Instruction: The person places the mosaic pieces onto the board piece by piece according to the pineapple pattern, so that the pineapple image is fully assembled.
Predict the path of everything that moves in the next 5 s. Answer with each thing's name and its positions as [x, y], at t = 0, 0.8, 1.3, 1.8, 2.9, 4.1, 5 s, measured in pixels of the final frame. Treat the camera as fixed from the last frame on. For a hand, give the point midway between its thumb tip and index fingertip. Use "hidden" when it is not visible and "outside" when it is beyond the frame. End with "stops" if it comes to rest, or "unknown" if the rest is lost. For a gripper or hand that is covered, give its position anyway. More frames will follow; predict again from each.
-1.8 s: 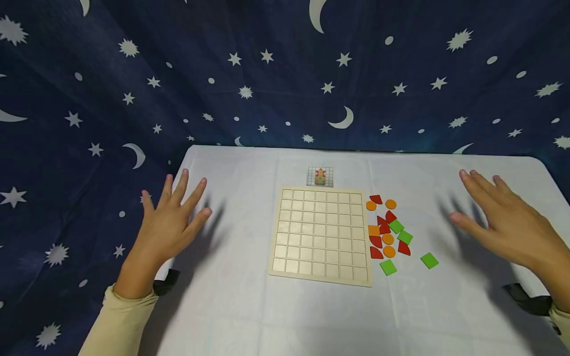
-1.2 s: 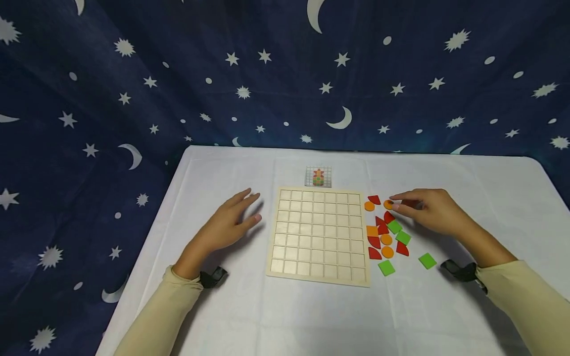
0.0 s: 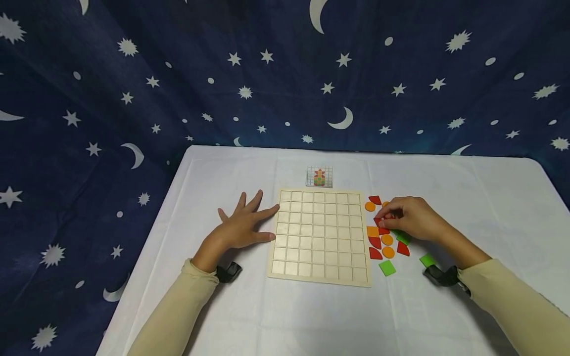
red triangle mosaic piece: [379, 222] [376, 223] [371, 218] [345, 210] [316, 208] stops
right hand: [382, 224] [379, 227] [371, 221] [345, 214] [319, 208] [318, 209] [346, 194]

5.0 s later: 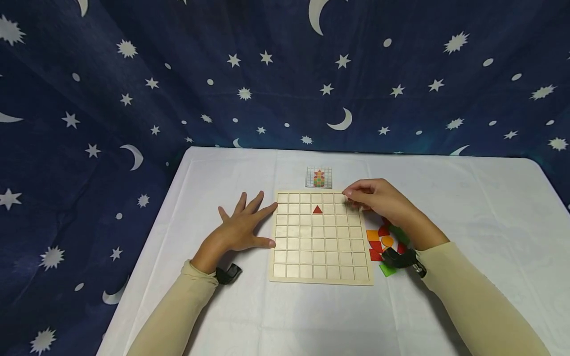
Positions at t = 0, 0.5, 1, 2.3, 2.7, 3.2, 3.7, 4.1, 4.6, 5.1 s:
orange square mosaic piece: [372, 235] [372, 235] [372, 235] [373, 236] [369, 231] [352, 223] [335, 222] [326, 219] [321, 217] [319, 219]
right hand: [346, 194] [372, 198] [384, 210] [377, 238] [373, 232] [353, 223] [338, 220] [329, 218] [323, 215] [322, 217]

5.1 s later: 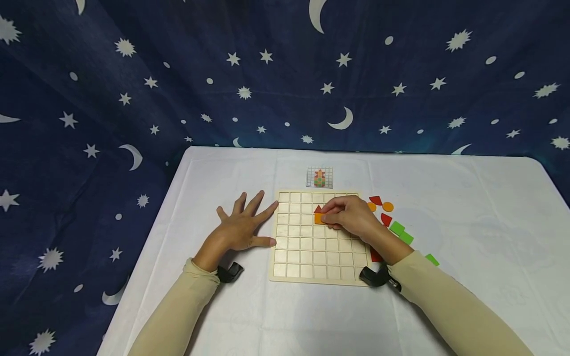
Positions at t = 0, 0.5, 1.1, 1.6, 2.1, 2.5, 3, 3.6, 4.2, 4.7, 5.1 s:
red quarter-circle mosaic piece: [376, 200] [376, 200] [376, 200] [376, 200] [376, 200] [376, 200] [376, 200] [374, 198] [374, 200] [373, 200] [363, 208]
right hand: [323, 217] [322, 219] [322, 220] [321, 220] [327, 217] [356, 199] [378, 200] [378, 199] [378, 200] [377, 199] [363, 203]

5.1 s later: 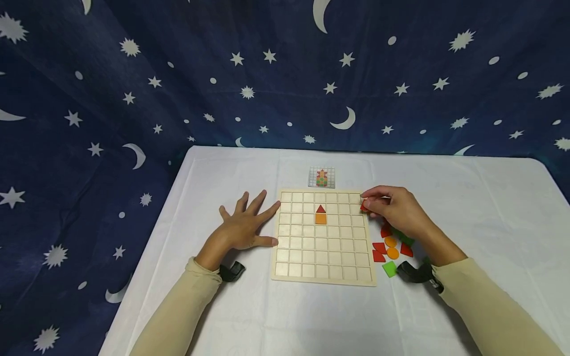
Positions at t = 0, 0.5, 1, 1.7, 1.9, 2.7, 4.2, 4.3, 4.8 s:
red quarter-circle mosaic piece: [365, 208] [347, 215] [333, 219] stops
right hand: [365, 203] [349, 213] [338, 218] [336, 219] [336, 219] [335, 218] [390, 219] [390, 219] [389, 223]

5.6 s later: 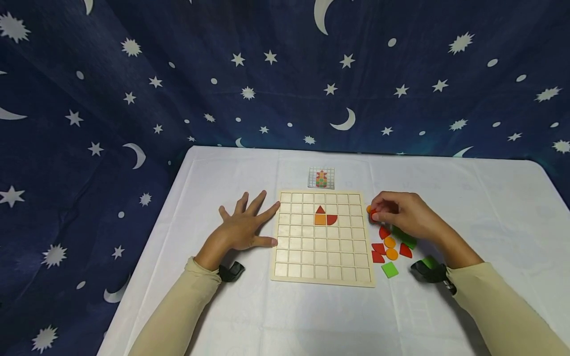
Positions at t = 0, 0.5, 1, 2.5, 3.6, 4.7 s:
red quarter-circle mosaic piece: [376, 213] [340, 215] [317, 216] [308, 218] stops
right hand: [375, 216] [342, 213] [319, 215] [311, 218] [312, 219] [356, 216]

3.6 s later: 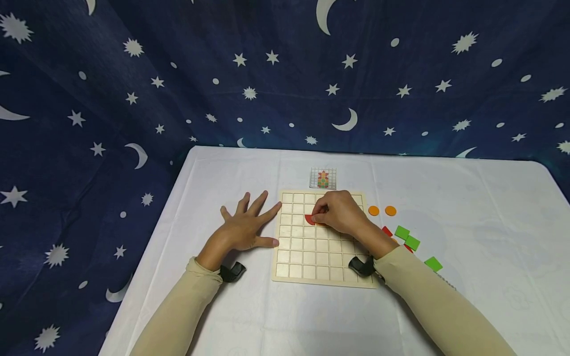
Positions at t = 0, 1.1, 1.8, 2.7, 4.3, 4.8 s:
red quarter-circle mosaic piece: [387, 230] hidden [386, 232] [387, 234] [363, 232] [345, 231]
right hand: [314, 220] [358, 217] [388, 232] [389, 235] [365, 231] [347, 231]

